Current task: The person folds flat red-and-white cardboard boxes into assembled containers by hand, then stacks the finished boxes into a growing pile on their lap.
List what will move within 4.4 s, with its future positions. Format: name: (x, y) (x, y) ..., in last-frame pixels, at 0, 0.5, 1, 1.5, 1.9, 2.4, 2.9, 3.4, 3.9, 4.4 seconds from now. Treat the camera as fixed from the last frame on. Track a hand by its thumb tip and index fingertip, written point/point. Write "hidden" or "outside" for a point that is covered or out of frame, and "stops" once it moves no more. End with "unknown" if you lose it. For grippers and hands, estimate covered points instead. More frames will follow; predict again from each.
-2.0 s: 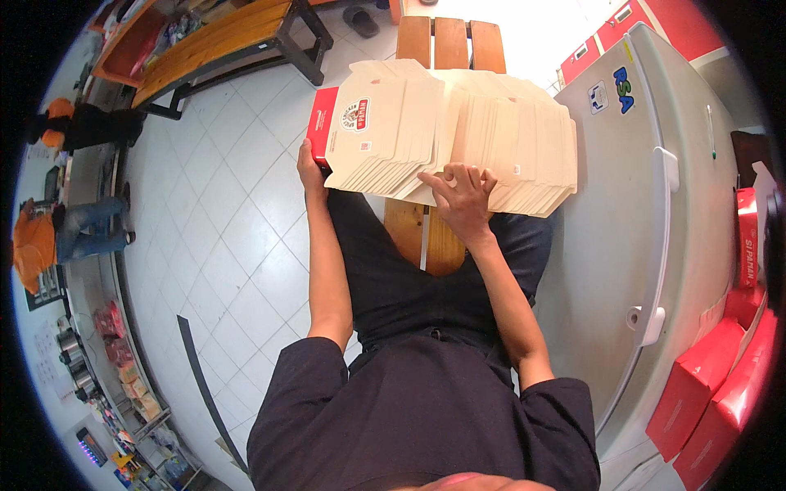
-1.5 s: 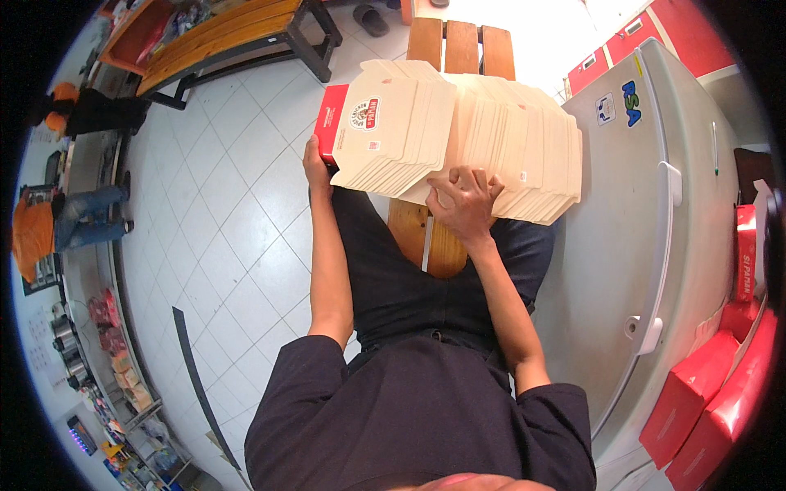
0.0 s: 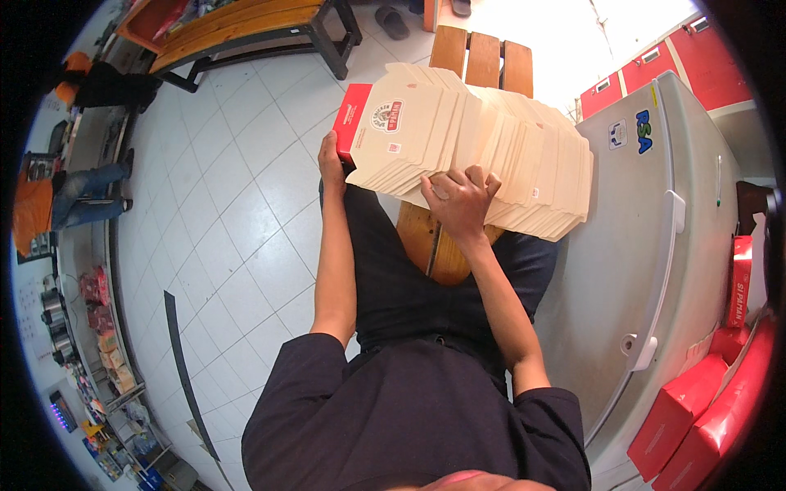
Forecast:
stack of nested red-and-cream boxes: (467, 147) (451, 148) (442, 147) (423, 146) (387, 149) (376, 149) (390, 147) (384, 144) (331, 121) (599, 205)
right hand: (427, 179)/(436, 186) (429, 179)/(423, 172) (427, 182)/(418, 175) (407, 173)/(419, 175) (411, 170)/(420, 174) (412, 174)/(404, 167) (396, 168)/(407, 168) (397, 166)/(408, 167) (436, 174)/(441, 174) (551, 192)/(551, 190)

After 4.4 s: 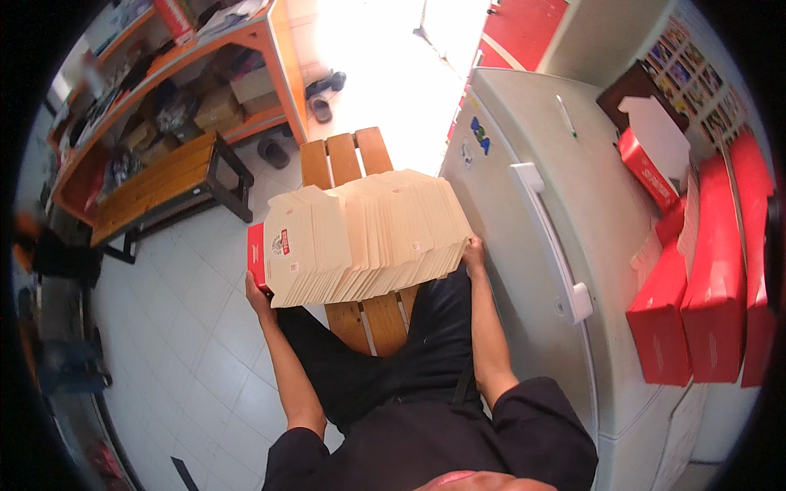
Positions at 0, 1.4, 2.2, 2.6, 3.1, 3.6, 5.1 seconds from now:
stack of nested red-and-cream boxes: (359, 239) (449, 205) (300, 197) (235, 242) stops
single red-and-white cardboard box: (652, 156) (652, 156) (652, 156) (654, 149) (342, 168) (281, 350) (299, 334)
left hand: (246, 271)/(256, 264) (289, 254)/(296, 241) (318, 246)/(320, 239) (325, 242)/(323, 235) (271, 302)/(256, 285) (300, 403)/(247, 372) (288, 381)/(283, 366)
right hand: (457, 233)/(457, 231) (407, 197)/(394, 180) (509, 59)/(515, 41) (626, 153)/(636, 148) (367, 277)/(340, 256) (282, 404)/(260, 400) (319, 358)/(285, 340)

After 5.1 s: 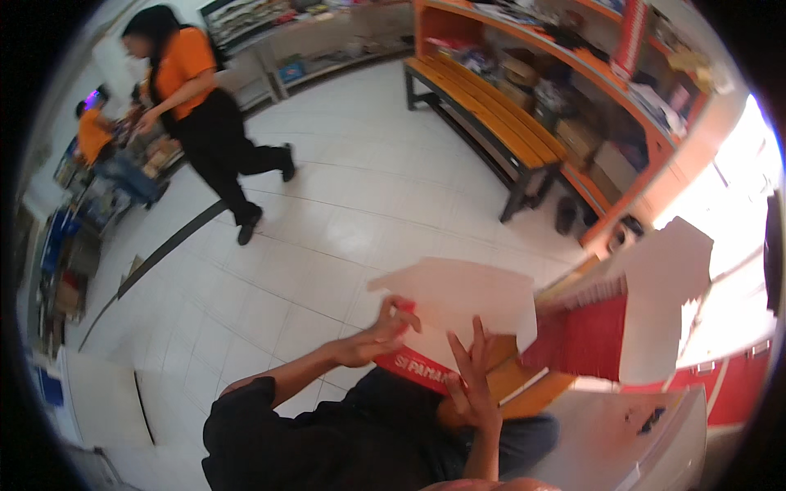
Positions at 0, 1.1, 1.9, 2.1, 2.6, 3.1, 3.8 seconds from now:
stack of nested red-and-cream boxes: (608, 322) (588, 334) (593, 330) (585, 336) (593, 318) (590, 325) (590, 314)
single red-and-white cardboard box: (445, 334) (668, 294) (654, 289) (659, 301) (660, 300) (654, 301) (635, 310)
left hand: (404, 344)/(414, 331) (597, 358)/(614, 341) (613, 356)/(606, 346) (614, 360)/(615, 345) (600, 342)/(617, 288) (602, 339)/(617, 290) (495, 321)/(495, 300)
right hand: (445, 372)/(449, 333) (683, 303)/(693, 285) (677, 304)/(694, 299) (623, 357)/(630, 352) (632, 298)/(638, 304) (633, 283)/(628, 300) (634, 402)/(629, 397)

